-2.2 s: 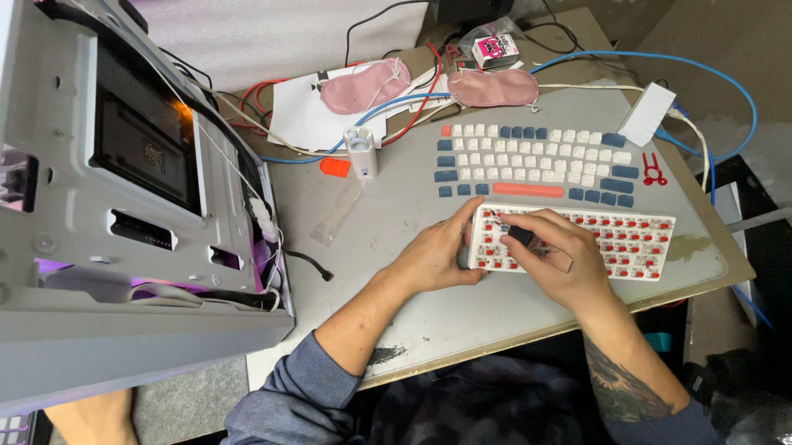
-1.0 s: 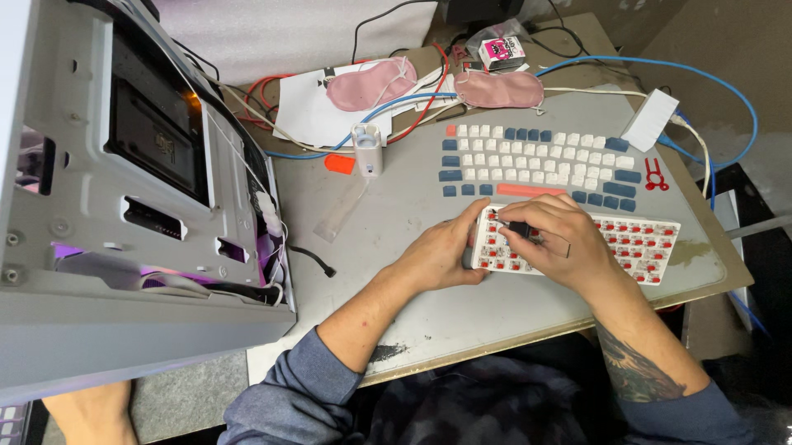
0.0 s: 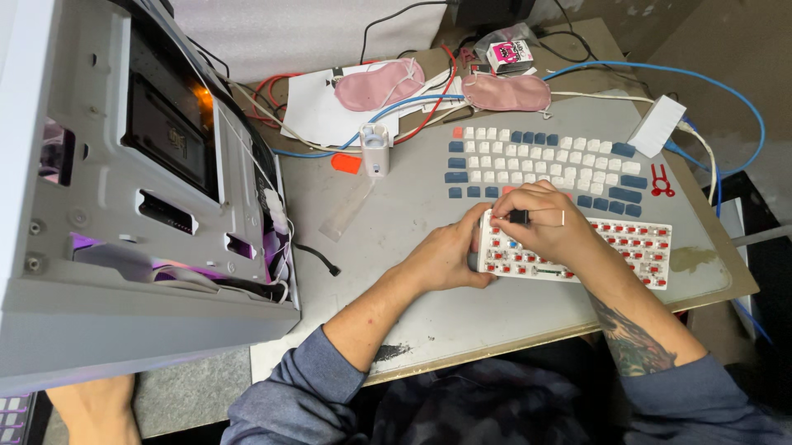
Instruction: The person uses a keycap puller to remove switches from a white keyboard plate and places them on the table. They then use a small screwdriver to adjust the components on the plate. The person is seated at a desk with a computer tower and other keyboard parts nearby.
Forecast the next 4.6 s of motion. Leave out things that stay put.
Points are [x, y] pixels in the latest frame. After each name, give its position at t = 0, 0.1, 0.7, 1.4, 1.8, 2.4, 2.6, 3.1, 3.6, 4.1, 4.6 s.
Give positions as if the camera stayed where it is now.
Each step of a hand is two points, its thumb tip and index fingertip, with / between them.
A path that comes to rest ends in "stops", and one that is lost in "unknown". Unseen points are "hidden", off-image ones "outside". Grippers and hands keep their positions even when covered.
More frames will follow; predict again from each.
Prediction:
black-handled wire keycap and switch puller: [520, 216] [514, 216] [505, 215] [504, 218] [507, 206] [504, 215] [506, 213] [499, 271] [472, 288] stops
left hand: [491, 283]/[494, 204] [489, 283]/[491, 212] [487, 290]/[482, 216] [487, 291]/[483, 216] [486, 290]/[482, 216] [487, 289]/[483, 216] [488, 290]/[483, 216] [468, 243]/[473, 214] [478, 223]/[483, 216] [480, 229]/[476, 222] [475, 228]/[471, 223]
right hand: [494, 225]/[501, 216] [492, 227]/[499, 218] [486, 229]/[491, 219] [486, 230]/[491, 221] [487, 224]/[492, 217] [487, 229]/[493, 219] [489, 227]/[491, 219] [501, 305]/[484, 270] [509, 230]/[509, 215] [502, 225]/[499, 217] [503, 224]/[499, 218]

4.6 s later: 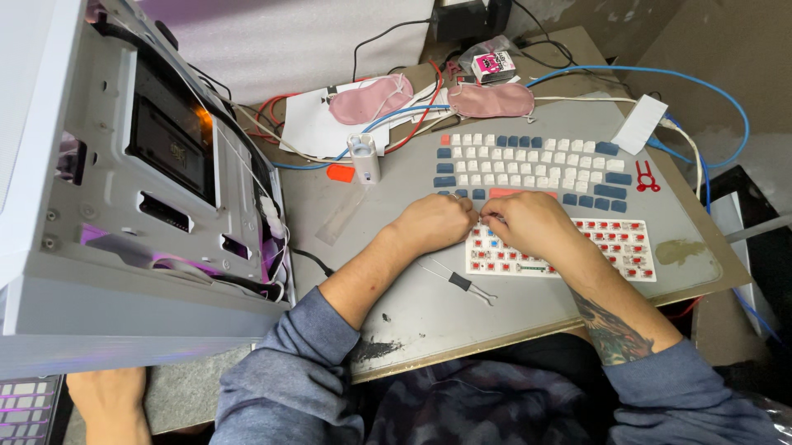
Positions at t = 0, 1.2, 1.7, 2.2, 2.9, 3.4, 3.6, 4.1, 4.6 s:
black-handled wire keycap and switch puller: [460, 282] [460, 282] [460, 282] [460, 282] [460, 282] [460, 282] [460, 282] [461, 282] [476, 272]
left hand: [464, 226]/[461, 222] [478, 283]/[470, 199] [478, 280]/[470, 191] [478, 280]/[469, 195] [459, 259]/[460, 254] [475, 271]/[474, 257] [470, 267]/[472, 260] [439, 279]/[443, 270] [456, 263]/[455, 241]
right hand: [489, 221]/[486, 216] [477, 226]/[475, 218] [476, 224]/[476, 218] [491, 211]/[484, 200] [491, 255]/[484, 249] [493, 257]/[485, 247] [488, 258]/[480, 249] [467, 292]/[466, 279] [483, 287]/[481, 272]

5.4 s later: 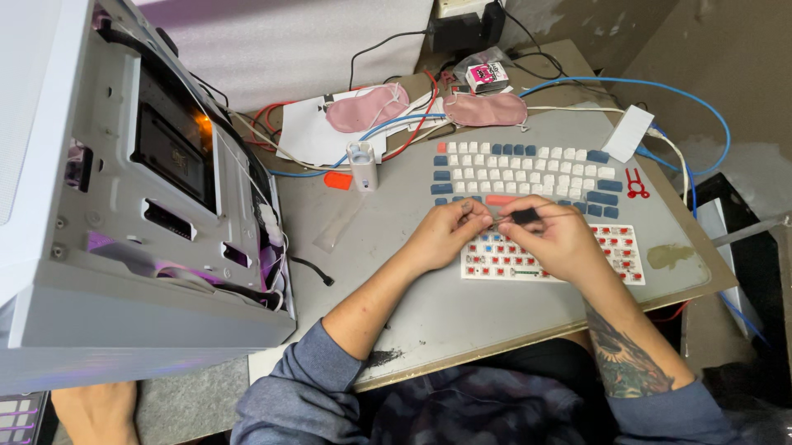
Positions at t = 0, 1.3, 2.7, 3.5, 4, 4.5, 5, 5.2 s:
black-handled wire keycap and switch puller: [525, 216] [501, 220] [498, 213] stops
left hand: [488, 221]/[487, 223] [474, 289]/[482, 197] [474, 286]/[476, 191] stops
right hand: [508, 230]/[507, 217] [486, 227]/[488, 214] stops

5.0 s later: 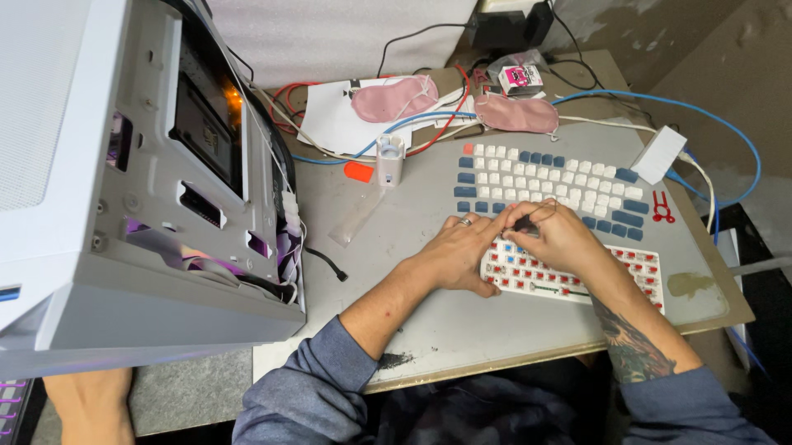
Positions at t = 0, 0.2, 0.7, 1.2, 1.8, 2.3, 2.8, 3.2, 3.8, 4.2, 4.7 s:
black-handled wire keycap and switch puller: [523, 224] [522, 221] [522, 226] [519, 227] [523, 227] [521, 225] [571, 185] [558, 196] [545, 200] [558, 196] [526, 239]
red and white key switch: hidden hidden hidden hidden hidden hidden hidden [514, 212] [498, 217] [504, 217] [490, 211]
left hand: [489, 298]/[509, 204] [490, 296]/[506, 201] [491, 297]/[502, 202] [491, 297]/[502, 198] [491, 299]/[505, 201] [489, 300]/[503, 201] [488, 299]/[499, 201] [512, 257]/[507, 208] [501, 227]/[496, 215] [501, 224]/[507, 211] [482, 214]/[495, 207]
right hand: [506, 237]/[512, 226] [509, 236]/[511, 224] [508, 241]/[509, 230] [506, 241]/[506, 229] [505, 240]/[509, 229] [507, 241]/[511, 231] [551, 204]/[550, 194] [531, 212]/[528, 204] [524, 208]/[516, 206] [534, 202]/[529, 197] [511, 258]/[514, 233]

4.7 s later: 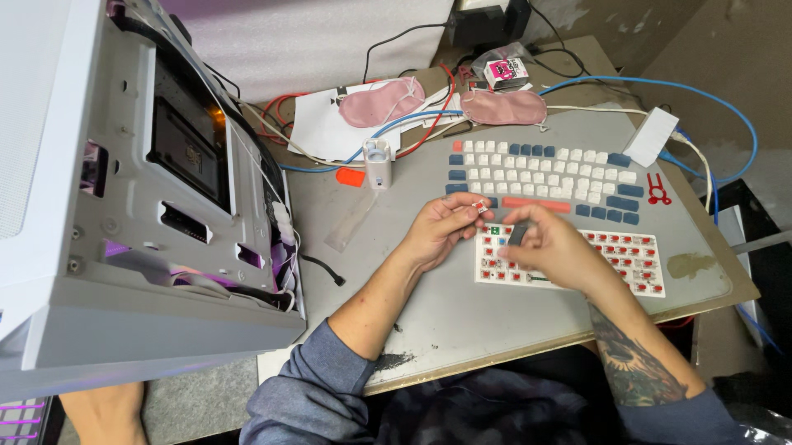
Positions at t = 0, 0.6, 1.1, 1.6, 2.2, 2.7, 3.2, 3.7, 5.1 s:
black-handled wire keycap and switch puller: [517, 234] [486, 299] stops
red and white key switch: [480, 208] [485, 211] [493, 214] [504, 213] [513, 210] [505, 210] [492, 215] [483, 216] [479, 215]
left hand: [472, 211]/[484, 204] [482, 221]/[482, 204] [492, 222]/[489, 206] [495, 226]/[496, 207] [483, 217]/[487, 211] [475, 221]/[479, 211] [466, 220]/[472, 211] [446, 203]/[455, 195] [453, 207]/[459, 202]
right hand: [503, 253]/[506, 228] [493, 279]/[493, 266] [503, 218]/[500, 205] [513, 211]/[503, 204] [518, 214]/[514, 205] [510, 215]/[508, 206] [499, 219]/[498, 213] [489, 218]/[489, 212] [485, 213]/[485, 210]

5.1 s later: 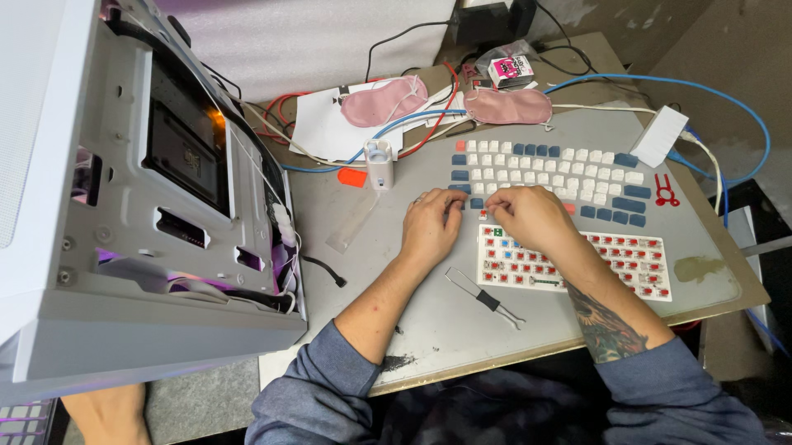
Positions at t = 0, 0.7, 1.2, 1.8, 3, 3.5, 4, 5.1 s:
black-handled wire keycap and switch puller: [488, 300] [488, 300] [488, 300] [492, 297] [517, 227] [511, 231] [510, 235] [509, 228]
left hand: [457, 206]/[463, 200] [501, 297]/[509, 217] [468, 279]/[461, 261] [483, 285]/[484, 279] [473, 234]/[480, 223] [468, 233]/[481, 222] [466, 235]/[482, 223] [461, 236]/[481, 224]
right hand: [490, 211]/[490, 208] [532, 239]/[531, 228] [517, 271]/[519, 260] [494, 316]/[490, 296] [501, 233]/[508, 229] [493, 240]/[501, 230] [493, 243]/[496, 230] [486, 240]/[491, 230]

